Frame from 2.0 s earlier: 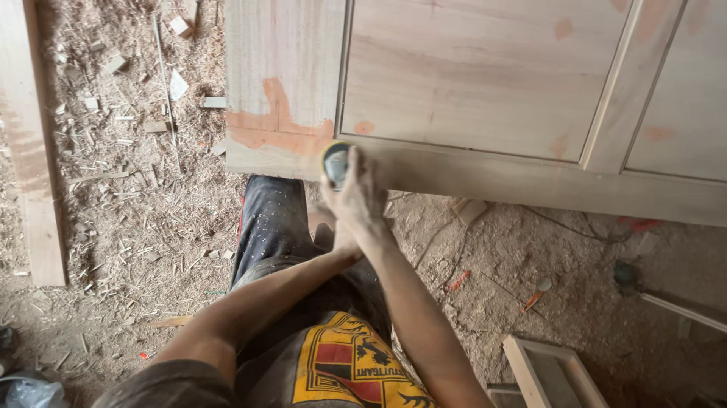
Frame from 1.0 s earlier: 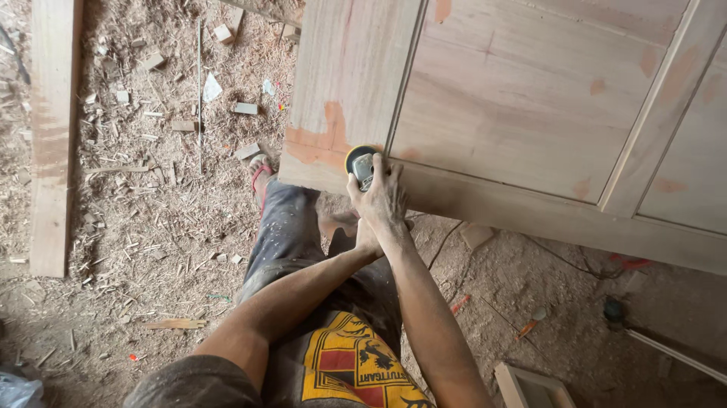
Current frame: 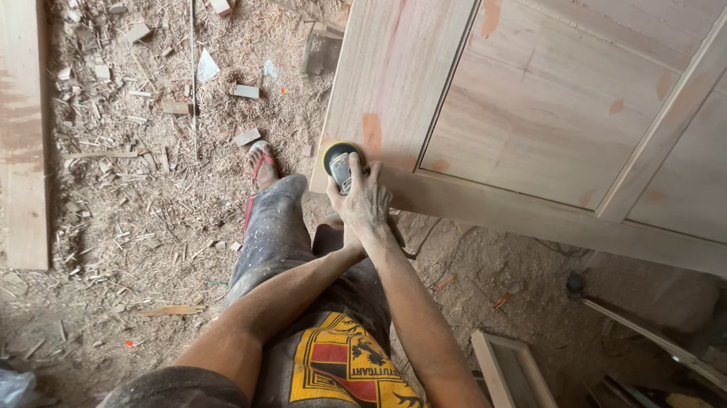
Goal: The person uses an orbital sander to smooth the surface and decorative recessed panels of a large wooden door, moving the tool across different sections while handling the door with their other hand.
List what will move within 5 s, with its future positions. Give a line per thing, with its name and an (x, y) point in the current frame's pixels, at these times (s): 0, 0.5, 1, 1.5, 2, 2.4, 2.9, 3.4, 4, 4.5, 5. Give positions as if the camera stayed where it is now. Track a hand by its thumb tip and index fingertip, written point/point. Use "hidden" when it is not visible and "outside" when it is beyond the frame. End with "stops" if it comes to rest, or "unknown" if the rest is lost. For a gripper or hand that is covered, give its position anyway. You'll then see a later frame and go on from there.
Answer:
corded sander with yellow-rimmed disc: (357, 193) (399, 204) (430, 221) (462, 240) (379, 213) (338, 208) (386, 228) (472, 277) (446, 261) (380, 229) (351, 220)
left hand: (397, 225)/(384, 216) (436, 237)/(422, 223) (467, 257)/(454, 240) (482, 272)/(470, 250) (410, 246)/(398, 226) (363, 234)/(352, 218) (411, 258)/(400, 240) (498, 310)/(487, 287) (470, 299)/(458, 278) (331, 214)/(337, 209) (352, 103)/(331, 110)
right hand: (332, 184)/(354, 154) (379, 194)/(403, 165) (415, 211)/(439, 184) (449, 219)/(479, 204) (360, 205)/(387, 180) (313, 200)/(336, 174) (366, 221)/(391, 195) (459, 265)/(487, 245) (430, 252)/(462, 227) (361, 223)/(388, 192) (326, 216)/(349, 183)

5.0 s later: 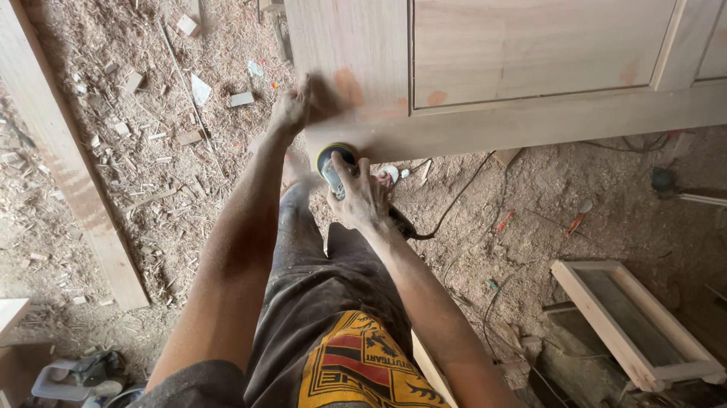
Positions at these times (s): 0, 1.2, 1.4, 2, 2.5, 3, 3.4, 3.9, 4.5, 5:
corded sander with yellow-rimmed disc: (356, 188) (418, 182) (377, 190) (528, 172) (545, 140) (381, 173) (331, 183) (467, 145) (386, 164) (539, 172)
left hand: (308, 78)/(300, 94) (318, 75)/(312, 90) (322, 76)/(312, 89) (328, 70)/(314, 89) (301, 72)/(300, 92) (287, 68)/(303, 91) (285, 66)/(304, 91) (272, 57)/(297, 82) (238, 93)/(269, 106) (357, 204)/(364, 193)
right hand: (332, 194)/(337, 156) (390, 179)/(409, 144) (350, 187)/(356, 151) (508, 173)/(530, 138) (525, 142)/(552, 111) (351, 174)/(351, 136) (307, 188)/(300, 149) (442, 145)/(469, 113) (367, 161)/(382, 120) (598, 100)/(572, 97)

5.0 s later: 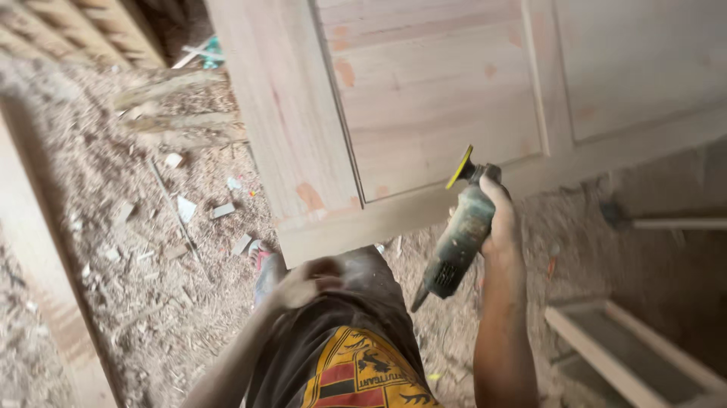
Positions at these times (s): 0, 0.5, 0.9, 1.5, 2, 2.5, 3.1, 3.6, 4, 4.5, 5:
corded sander with yellow-rimmed disc: (463, 230) (305, 71) (232, 100) (288, 145) (300, 149) (301, 149) (265, 59) (306, 156) (313, 147) (288, 87) (329, 161)
left hand: (334, 282)/(339, 273) (390, 264)/(393, 271) (339, 169)/(319, 175) (297, 102)/(300, 115) (308, 114)/(306, 123) (314, 108)/(308, 117) (307, 26)/(300, 37) (333, 117)/(318, 125) (341, 105)/(325, 113) (337, 60)/(325, 65) (355, 116)/(348, 119)
right hand: (481, 176)/(469, 176) (268, 2)/(279, 2) (218, 119)/(193, 82) (277, 168)/(248, 156) (290, 178)/(256, 164) (294, 174)/(258, 163) (257, 85)/(224, 50) (304, 183)/(268, 174) (309, 173)/(273, 162) (281, 115)/(249, 83) (328, 184)/(292, 175)

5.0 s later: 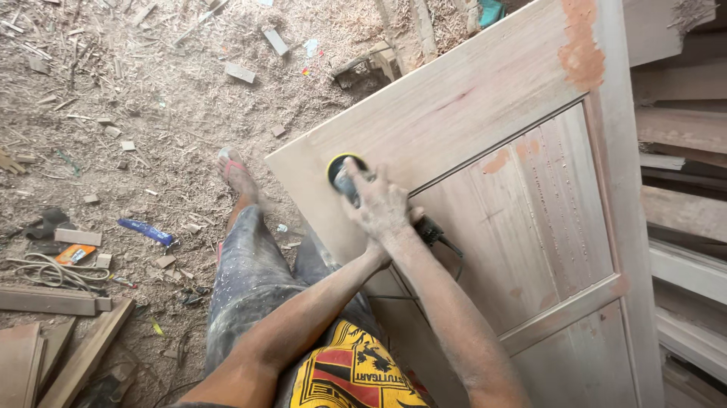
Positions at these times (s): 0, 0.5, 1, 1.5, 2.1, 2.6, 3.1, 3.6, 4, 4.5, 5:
corded sander with yellow-rimmed disc: (374, 197) (465, 132) (365, 202) (422, 151) (356, 196) (428, 156) (352, 208) (417, 157) (459, 124) (498, 105) (534, 96)
left hand: (425, 222)/(417, 210) (485, 180)/(477, 162) (414, 231)/(408, 209) (456, 184)/(452, 167) (401, 219)/(397, 199) (444, 198)/(441, 173) (391, 237)/(388, 213) (445, 199)/(447, 179) (482, 169)/(486, 151) (511, 154)/(515, 139) (543, 144)/(545, 132)
right hand: (348, 199)/(351, 157) (444, 131)/(477, 97) (340, 206)/(342, 165) (404, 149)/(427, 110) (332, 195)/(337, 155) (404, 155)/(432, 118) (327, 205)/(335, 168) (396, 151)/(411, 112) (436, 114)/(452, 76) (478, 95)/(498, 56) (522, 81)/(547, 46)

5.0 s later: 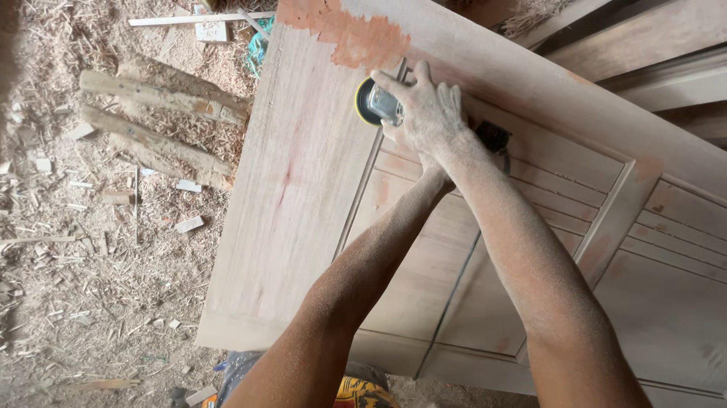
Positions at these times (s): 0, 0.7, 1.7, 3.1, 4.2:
corded sander with yellow-rimmed disc: (416, 116) (440, 71) (345, 228) (409, 62) (371, 116)
left hand: (474, 137)/(466, 119) (475, 111)/(469, 98) (379, 227)/(373, 221) (443, 90)/(438, 90) (405, 124)/(402, 128)
right hand: (385, 133)/(375, 77) (414, 89)/(416, 24) (297, 255)/(288, 218) (368, 53)/(375, 10) (317, 134)/(310, 91)

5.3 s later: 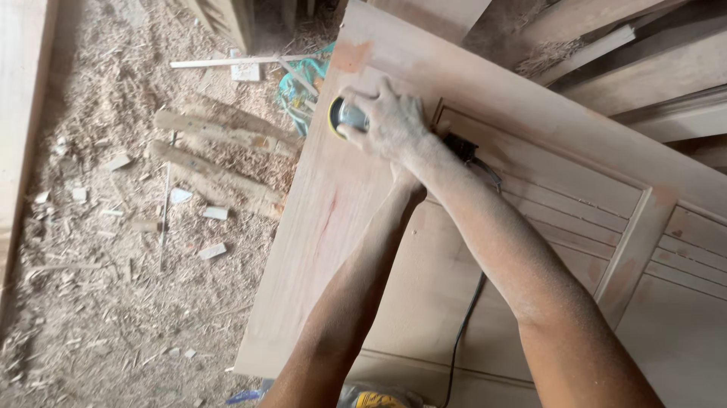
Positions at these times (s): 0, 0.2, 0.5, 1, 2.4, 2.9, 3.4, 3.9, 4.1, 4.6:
corded sander with yellow-rimmed disc: (390, 128) (363, 185) (339, 241) (383, 136) (337, 228) (341, 166) (383, 81) (385, 49) (350, 68) (338, 151)
left hand: (422, 138)/(420, 147) (392, 177)/(391, 187) (382, 217)/(379, 229) (413, 136)/(406, 143) (362, 206)/(368, 206) (384, 153)/(372, 165) (421, 82)/(407, 94) (406, 55)/(393, 66) (396, 84)/(383, 92) (380, 131)/(367, 136)
right hand: (342, 135)/(340, 96) (314, 210)/(306, 173) (299, 274)/(279, 240) (334, 143)/(329, 103) (286, 261)/(267, 228) (287, 195)/(267, 156) (338, 78)/(334, 39) (338, 45)/(342, 8) (302, 74)/(300, 29) (280, 165)/(270, 130)

